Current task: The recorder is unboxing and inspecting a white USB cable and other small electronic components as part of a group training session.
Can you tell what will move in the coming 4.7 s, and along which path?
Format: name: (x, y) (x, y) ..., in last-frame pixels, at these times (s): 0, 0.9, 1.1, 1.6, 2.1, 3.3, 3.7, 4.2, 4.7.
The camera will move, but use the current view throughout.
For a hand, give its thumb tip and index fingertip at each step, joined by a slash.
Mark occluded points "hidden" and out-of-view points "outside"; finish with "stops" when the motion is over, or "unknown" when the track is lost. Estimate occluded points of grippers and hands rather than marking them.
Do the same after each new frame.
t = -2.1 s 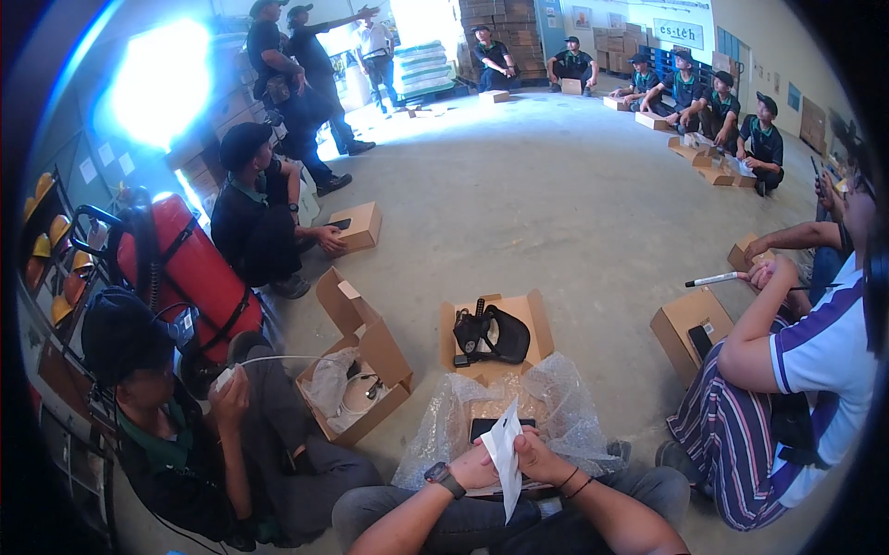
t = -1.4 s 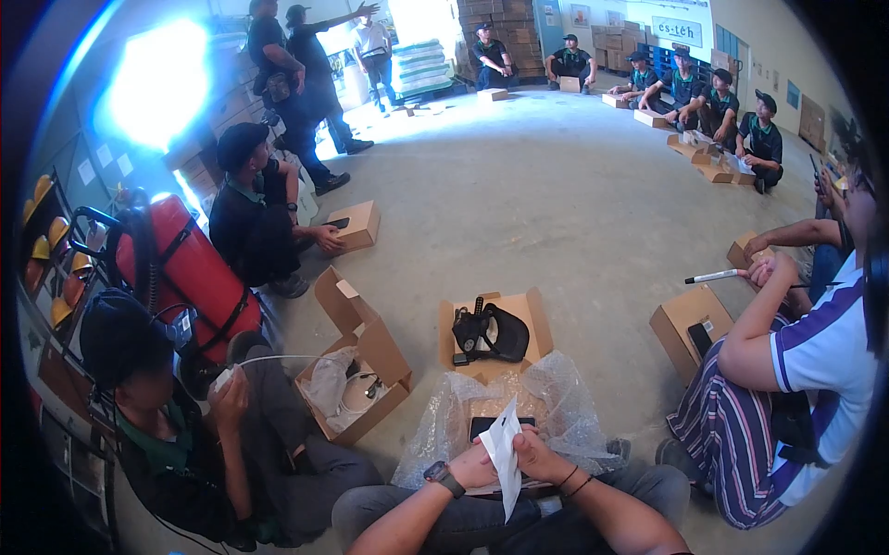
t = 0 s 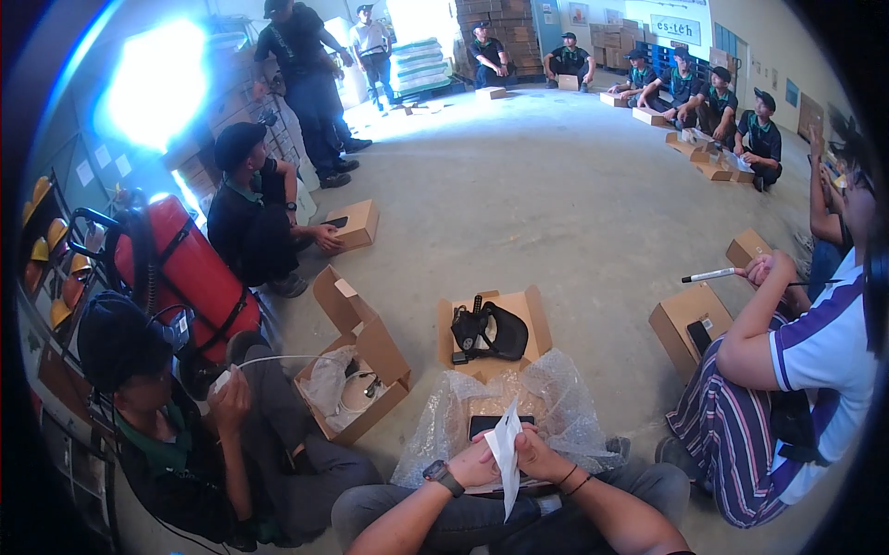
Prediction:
white USB cable pouch: (507, 454) (499, 454) (501, 451) (501, 418) (485, 386) (504, 425) (506, 423) (487, 414) (491, 427)
left hand: (518, 464)/(532, 432) (510, 467)/(524, 431) (508, 446)/(497, 396) (494, 419)/(492, 405) (471, 399)/(471, 393) (498, 433)/(500, 425) (502, 433)/(501, 425) (484, 420)/(484, 412) (493, 432)/(494, 418)
right hand: (519, 437)/(488, 454) (510, 441)/(483, 448) (516, 443)/(506, 404) (509, 417)/(515, 395) (520, 406)/(524, 405) (501, 439)/(504, 414) (501, 437)/(500, 416) (500, 432)/(502, 418) (498, 439)/(498, 424)

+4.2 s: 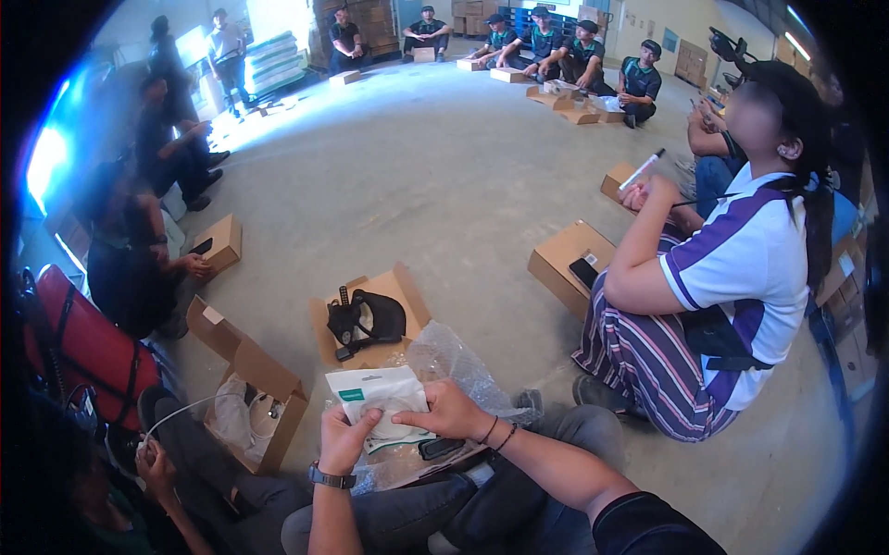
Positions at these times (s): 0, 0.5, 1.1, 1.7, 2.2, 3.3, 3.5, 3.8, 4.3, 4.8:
white USB cable pouch: (381, 405) (391, 417) (405, 420) (401, 416) (400, 416) (406, 413) stops
left hand: (380, 413)/(379, 404) (394, 421)/(391, 408) (414, 439)/(406, 420) (411, 430)/(399, 417) (409, 430)/(399, 415) (415, 429)/(401, 411) stops
right hand: (398, 421)/(398, 405) (401, 427)/(397, 412) (408, 448)/(394, 421) (407, 439)/(402, 422) stops

